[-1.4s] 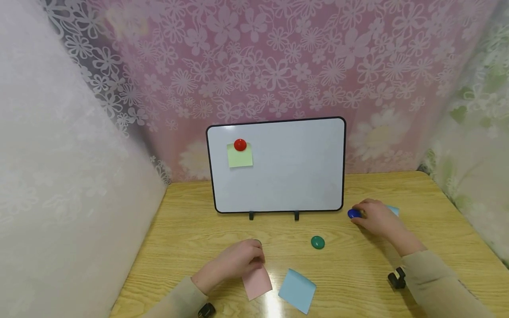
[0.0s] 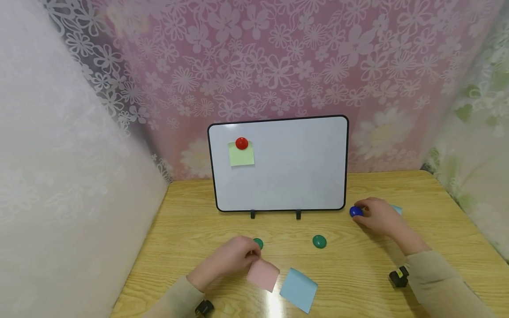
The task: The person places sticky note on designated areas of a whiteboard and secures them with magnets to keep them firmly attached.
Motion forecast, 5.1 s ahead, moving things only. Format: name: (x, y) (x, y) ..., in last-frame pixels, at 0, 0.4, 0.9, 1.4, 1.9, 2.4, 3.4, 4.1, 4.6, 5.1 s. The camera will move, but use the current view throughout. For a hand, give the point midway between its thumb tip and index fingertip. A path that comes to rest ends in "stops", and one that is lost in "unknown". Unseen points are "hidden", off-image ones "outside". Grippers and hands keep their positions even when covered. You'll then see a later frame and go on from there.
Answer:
pink sticky note: (263, 275) (260, 270) (259, 261) (259, 257) (258, 246) (260, 240) (264, 228) (270, 219) (276, 214) (284, 204)
round blue magnet: (356, 212) (355, 210) (354, 208) (355, 206) (356, 203) (355, 202) (353, 198) (345, 193) (342, 192) (339, 192)
left hand: (264, 258) (263, 253) (261, 245) (260, 241) (258, 230) (257, 226) (262, 215) (268, 207) (273, 202) (280, 193)
right hand: (358, 213) (357, 210) (355, 207) (356, 206) (358, 202) (358, 202) (355, 196) (348, 194) (345, 194) (342, 192)

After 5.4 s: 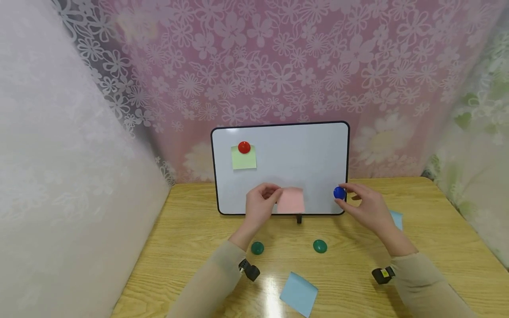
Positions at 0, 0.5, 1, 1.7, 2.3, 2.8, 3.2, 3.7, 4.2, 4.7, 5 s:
pink sticky note: (290, 201) (296, 190) (301, 180) (304, 172) (313, 168) (315, 166) (319, 164) (318, 162) stops
round blue magnet: (340, 193) (340, 189) (340, 182) (336, 174) (338, 170) (333, 165) (331, 164) (329, 160) (324, 156) (321, 152) (320, 151)
left hand: (287, 190) (293, 179) (298, 169) (301, 162) (310, 158) (313, 155) (316, 153) (315, 152) (316, 149) stops
right hand: (342, 194) (343, 190) (344, 182) (340, 176) (341, 172) (335, 167) (334, 164) (332, 161) (327, 157) (325, 152) (325, 151)

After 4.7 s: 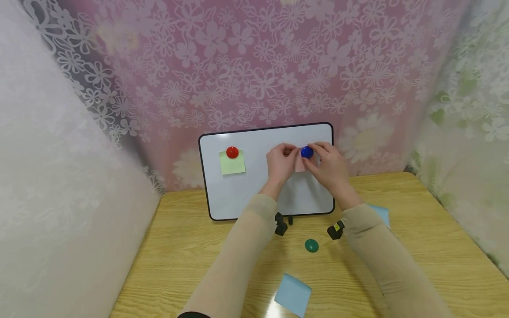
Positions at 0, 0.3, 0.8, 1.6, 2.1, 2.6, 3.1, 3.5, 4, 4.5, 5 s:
left hand: (302, 149) (300, 149) (300, 148) (300, 149) (299, 148) (300, 148) (296, 153) (298, 162) (297, 174) (295, 186) (295, 197)
right hand: (311, 152) (311, 152) (309, 151) (308, 150) (307, 151) (308, 151) (308, 154) (312, 160) (315, 169) (316, 178) (315, 185)

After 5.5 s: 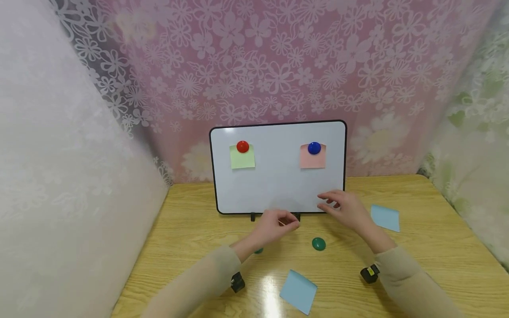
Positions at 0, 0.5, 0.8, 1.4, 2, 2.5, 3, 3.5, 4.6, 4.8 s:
left hand: (305, 224) (300, 248) (298, 257) (296, 267) (305, 274) (305, 276) (303, 275) (303, 274) (303, 270) (302, 269)
right hand: (323, 201) (324, 222) (326, 230) (327, 237) (323, 239) (321, 241) stops

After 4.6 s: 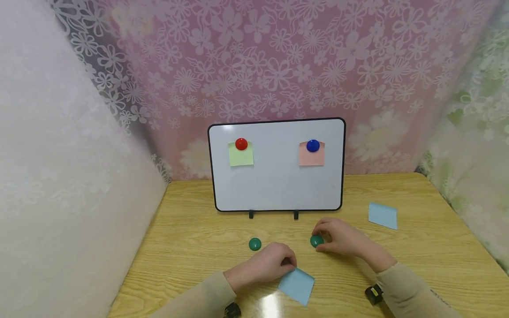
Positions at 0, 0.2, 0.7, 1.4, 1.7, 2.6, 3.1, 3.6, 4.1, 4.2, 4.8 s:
light blue sticky note: (297, 286) (297, 285) (298, 282) (292, 274) (291, 271) (282, 255) (280, 247) (279, 242) (278, 236) (277, 234) (276, 230)
round green magnet: (317, 241) (317, 240) (317, 239) (316, 236) (316, 235) (315, 230) (318, 227) (317, 224) (313, 224) stops
left hand: (301, 267) (300, 266) (300, 264) (296, 256) (294, 253) (284, 239) (280, 233) (279, 228) (277, 222) (277, 221) (276, 217)
right hand: (319, 242) (319, 241) (318, 239) (318, 236) (318, 235) (318, 231) (321, 228) (320, 225) (316, 225) stops

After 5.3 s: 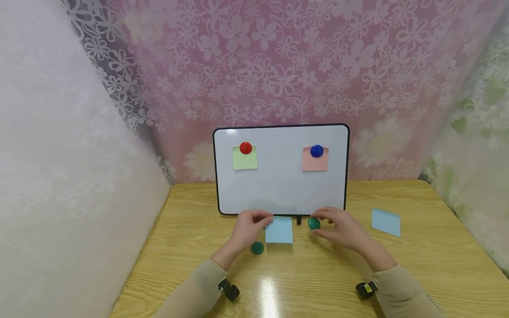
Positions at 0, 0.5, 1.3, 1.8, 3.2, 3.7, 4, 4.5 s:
light blue sticky note: (278, 230) (277, 228) (278, 224) (280, 219) (281, 208) (281, 205) (281, 203) (282, 199)
round green magnet: (314, 224) (312, 224) (307, 222) (303, 218) (293, 208) (292, 204) (291, 200) (289, 195)
left hand: (278, 217) (277, 216) (276, 213) (280, 208) (282, 197) (282, 195) (282, 192) (283, 188)
right hand: (316, 226) (315, 226) (310, 224) (306, 219) (295, 209) (295, 206) (294, 202) (293, 195)

